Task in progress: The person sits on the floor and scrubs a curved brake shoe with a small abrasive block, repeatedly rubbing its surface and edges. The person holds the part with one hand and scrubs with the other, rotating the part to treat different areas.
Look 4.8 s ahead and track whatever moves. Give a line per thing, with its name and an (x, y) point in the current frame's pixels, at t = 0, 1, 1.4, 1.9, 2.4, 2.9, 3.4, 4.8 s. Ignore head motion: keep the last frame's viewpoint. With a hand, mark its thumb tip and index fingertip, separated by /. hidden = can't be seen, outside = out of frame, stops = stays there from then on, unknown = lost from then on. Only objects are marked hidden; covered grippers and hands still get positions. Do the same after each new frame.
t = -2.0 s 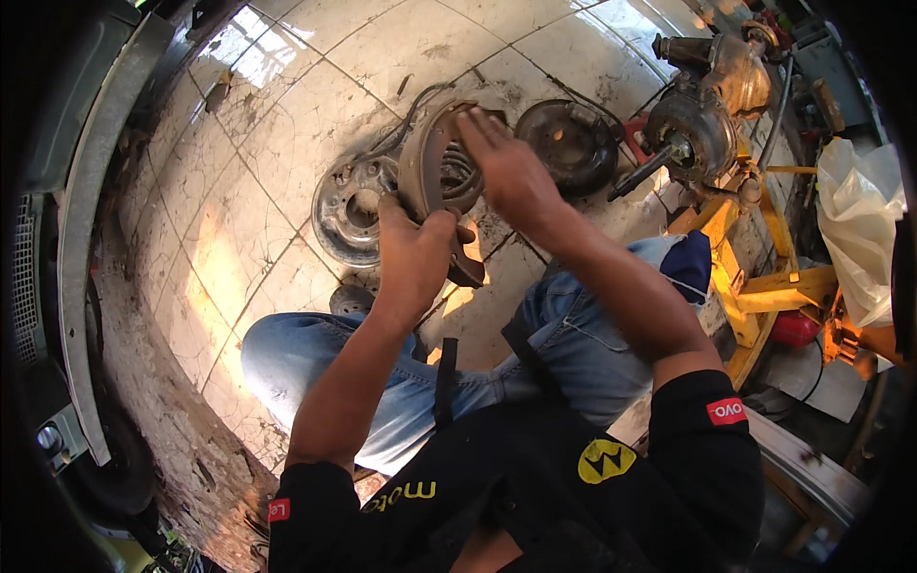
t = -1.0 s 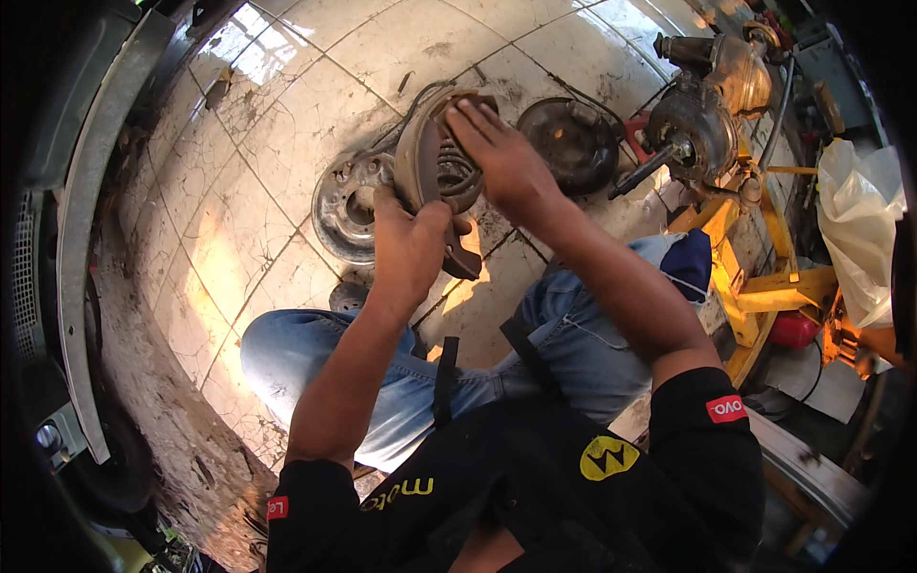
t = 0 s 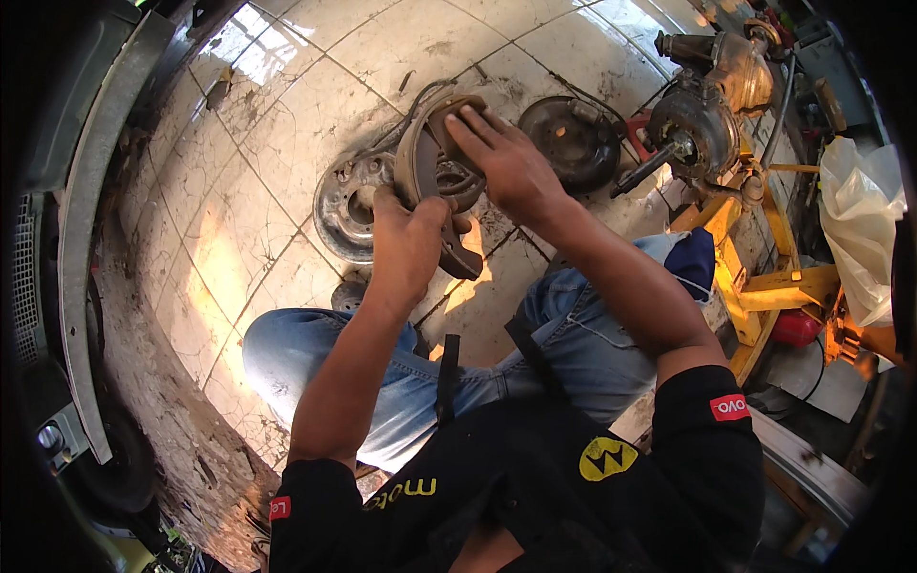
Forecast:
curved rusty brake shoe: (414, 163) (418, 164) (417, 165) (417, 166) (411, 164) (414, 164) (413, 169) (438, 151)
reddish-brown sandpaper piece: (458, 122) (457, 120) (462, 118) (456, 122) (454, 118) (458, 119) (451, 148) (506, 121)
left hand: (434, 202)/(438, 188) (445, 204)/(439, 190) (439, 205)/(439, 193) (440, 205)/(435, 191) (436, 205)/(443, 196) (440, 204)/(438, 196) (437, 203)/(446, 197) (474, 212)/(443, 198)
right hand: (463, 175)/(444, 126) (481, 153)/(464, 106) (468, 167)/(459, 112) (494, 154)/(458, 112) (492, 153)/(461, 109) (478, 161)/(455, 118) (467, 174)/(442, 134) (490, 150)/(490, 101)

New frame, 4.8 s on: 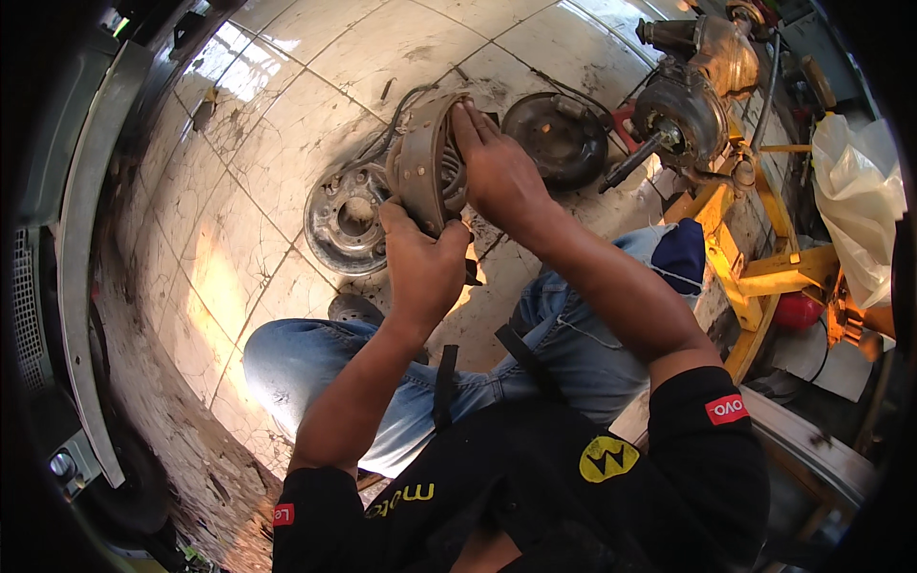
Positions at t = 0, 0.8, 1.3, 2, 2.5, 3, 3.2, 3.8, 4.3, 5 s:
reddish-brown sandpaper piece: (486, 125) (493, 117) (498, 112) (486, 109) (488, 112) (496, 104) (491, 102) (493, 110) (493, 111) (479, 109)
left hand: (456, 221)/(425, 208) (444, 218)/(421, 204) (447, 210)/(427, 196) (449, 207)/(430, 194) (439, 209)/(425, 194) (437, 210)/(425, 190) (438, 209)/(425, 191) (441, 208)/(427, 192) (446, 207)/(430, 188) (437, 198)/(428, 158)
right hand: (471, 155)/(468, 105) (474, 157)/(477, 105) (476, 147)/(472, 100) (483, 141)/(474, 98) (484, 140)/(468, 98) (491, 138)/(473, 96) (485, 138)/(469, 95) (479, 144)/(462, 100) (471, 153)/(463, 102) (488, 125)/(476, 70)

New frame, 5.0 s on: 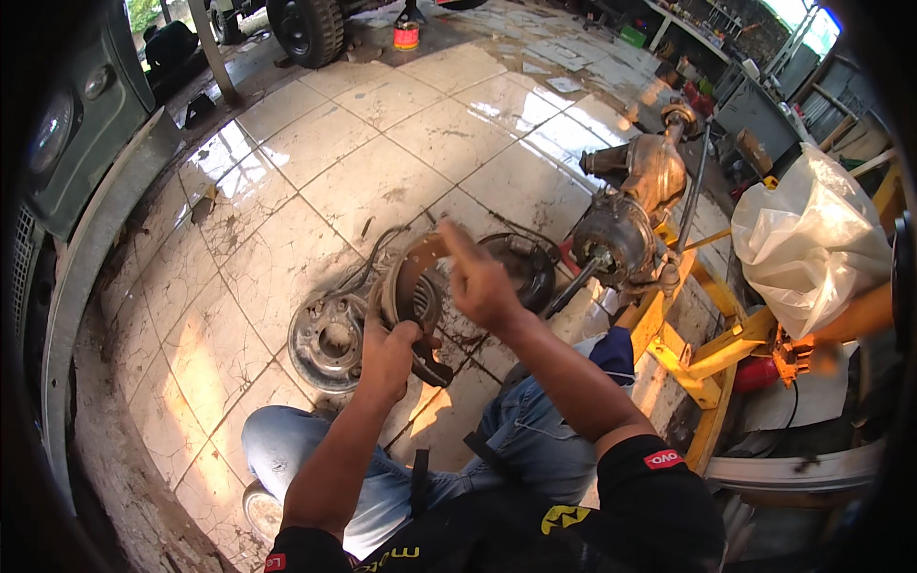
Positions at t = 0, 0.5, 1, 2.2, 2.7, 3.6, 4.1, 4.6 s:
curved rusty brake shoe: (398, 286) (411, 301) (416, 300) (405, 288) (405, 281) (409, 269) stops
reddish-brown sandpaper piece: (442, 257) (435, 257) (461, 242) (447, 246) (465, 252) (469, 262) stops
left hand: (410, 328)/(403, 296) (421, 342)/(420, 321) (425, 344)/(418, 320) (390, 345)/(380, 313) (382, 342)/(378, 315) (399, 297)/(405, 318) (399, 298)/(407, 320) (397, 298)/(410, 324)
right hand: (448, 270)/(441, 227) (443, 250)/(441, 215) (461, 226)/(458, 214) (462, 240)/(431, 245) (476, 216)/(446, 240) (502, 211)/(466, 229) (502, 215)/(465, 232) (499, 218)/(463, 232)

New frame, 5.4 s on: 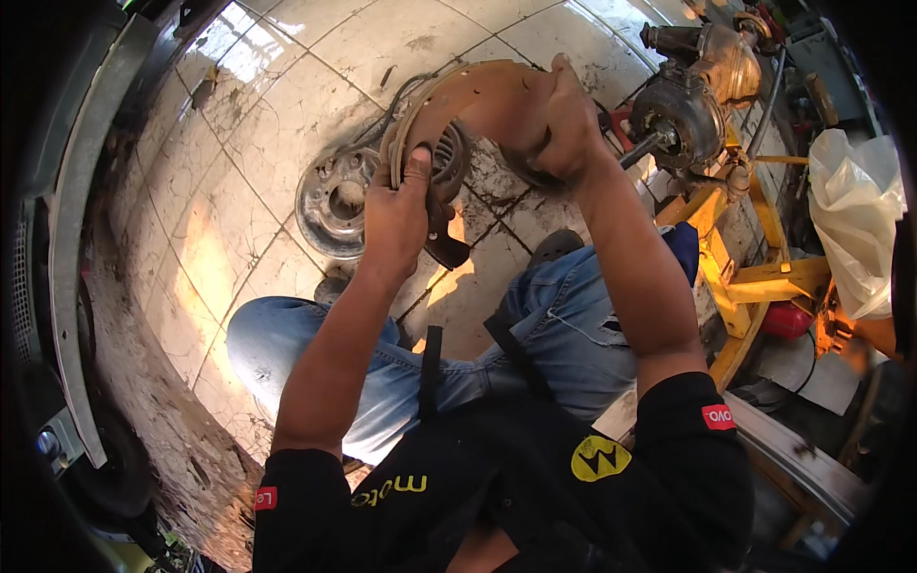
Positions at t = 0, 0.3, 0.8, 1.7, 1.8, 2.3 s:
curved rusty brake shoe: (426, 113) (424, 116) (424, 113) (452, 125) (457, 125) (475, 133)
reddish-brown sandpaper piece: (513, 112) (503, 119) (510, 117) (505, 133) (518, 127) (514, 153)
left hand: (422, 146)/(429, 170) (419, 147)/(427, 174) (422, 146)/(420, 163) (455, 168)/(415, 167) (460, 165)/(417, 163) (463, 181)/(425, 157)
right hand: (547, 63)/(503, 78) (551, 61)/(503, 78) (554, 60)/(501, 71) (541, 83)/(483, 83) (539, 82)/(487, 80) (513, 73)/(478, 90)

